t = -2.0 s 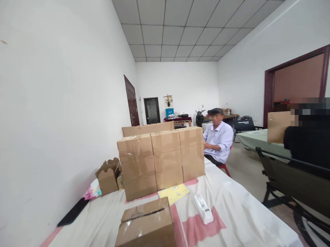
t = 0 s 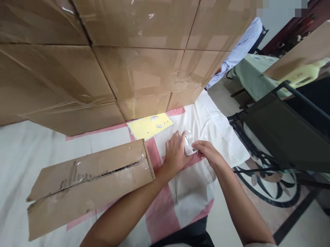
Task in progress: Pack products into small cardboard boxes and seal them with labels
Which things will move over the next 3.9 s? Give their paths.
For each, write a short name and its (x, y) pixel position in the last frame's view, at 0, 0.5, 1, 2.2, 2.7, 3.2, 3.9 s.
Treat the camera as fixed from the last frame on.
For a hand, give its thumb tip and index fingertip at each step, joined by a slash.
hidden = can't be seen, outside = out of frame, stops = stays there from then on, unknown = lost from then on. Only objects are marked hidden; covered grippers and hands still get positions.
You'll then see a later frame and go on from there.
taped small cardboard box: (92, 185) (92, 185) (92, 185) (92, 185) (92, 185) (113, 168) (117, 168)
strip of clear tape: hidden (194, 152) (196, 154) (148, 219) outside (85, 195) (80, 190)
left hand: (194, 152)/(185, 132) (193, 154)/(188, 135) (195, 152)/(187, 135) (147, 225)/(149, 221) outside (79, 193)/(78, 177) (88, 194)/(79, 170)
right hand: (191, 144)/(197, 150) (194, 148)/(202, 159) (191, 155)/(200, 165) (148, 223)/(151, 231) (147, 235)/(157, 241) (133, 178)/(124, 149) (142, 169)/(127, 148)

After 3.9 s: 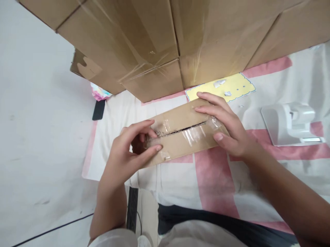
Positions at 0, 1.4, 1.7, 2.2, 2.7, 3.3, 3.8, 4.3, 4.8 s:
taped small cardboard box: (178, 134) (177, 133) (179, 132) (177, 132) (176, 133) (175, 134) (175, 134) (155, 144) (155, 144)
strip of clear tape: (154, 141) (154, 153) (169, 133) (158, 135) (160, 139) (165, 127) (160, 122) (156, 133) (153, 144)
left hand: (158, 146)/(152, 124) (153, 143)/(144, 131) (171, 136)/(170, 119) (163, 139)/(161, 123) (166, 141)/(162, 122) (171, 138)/(172, 112) (164, 125)/(163, 109) (238, 206)/(233, 200) (255, 220)/(266, 229)
right hand: (215, 138)/(193, 112) (213, 138)/(196, 112) (207, 140)/(194, 113) (204, 141)/(193, 115) (204, 141)/(194, 115) (204, 140)/(193, 114) (204, 141)/(194, 113) (223, 97)/(224, 82) (232, 88)/(232, 87)

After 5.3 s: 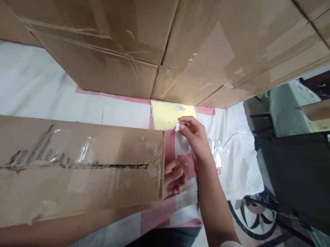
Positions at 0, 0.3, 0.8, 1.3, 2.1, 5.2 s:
taped small cardboard box: (82, 168) (82, 168) (82, 168) (82, 168) (82, 168) (103, 159)
small white label: (177, 127) (173, 155) (178, 157) (184, 165) (187, 167) hidden
left hand: (183, 169)/(187, 169) (178, 163)/(180, 167) (182, 160)/(180, 171) (188, 167)/(182, 171) (190, 168)/(178, 176) unknown
right hand: (179, 126)/(180, 123) (174, 154)/(181, 157) (177, 152)/(187, 157) (182, 122)/(179, 123) (178, 139)/(184, 148) (136, 195)/(144, 156)

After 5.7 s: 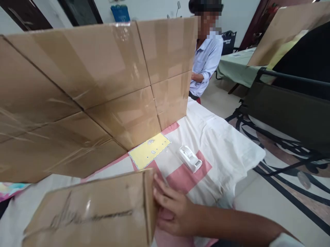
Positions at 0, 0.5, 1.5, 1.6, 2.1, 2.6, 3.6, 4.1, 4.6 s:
taped small cardboard box: (93, 213) (223, 133) (199, 102) stops
small cardboard box with notched flaps: hidden hidden (5, 157) (5, 157) (5, 157) (1, 156) (100, 224) (131, 233) (135, 216)
colorful soft packet: hidden hidden outside outside outside outside hidden hidden (74, 193)
right hand: (151, 232)/(145, 191) (235, 168)/(246, 153) (127, 135)/(123, 115) (112, 148)/(107, 126) (5, 180)/(33, 151) (21, 171)/(33, 154) outside (182, 216)/(179, 219) (180, 194)/(179, 196)

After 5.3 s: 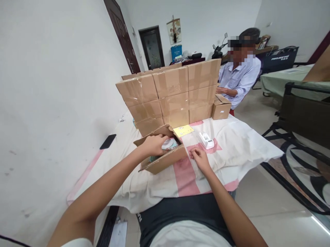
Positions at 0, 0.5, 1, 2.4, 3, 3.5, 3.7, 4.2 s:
left hand: (168, 152)/(170, 140) (168, 152)/(170, 145) (152, 148)/(152, 141) (161, 157)/(158, 147) stops
right hand: (191, 150)/(191, 154) (190, 151)/(188, 152) (178, 142)/(176, 139) (205, 137)/(208, 138) (210, 140)/(212, 143) (211, 139)/(212, 144) (212, 139)/(214, 144) (209, 141)/(211, 145)

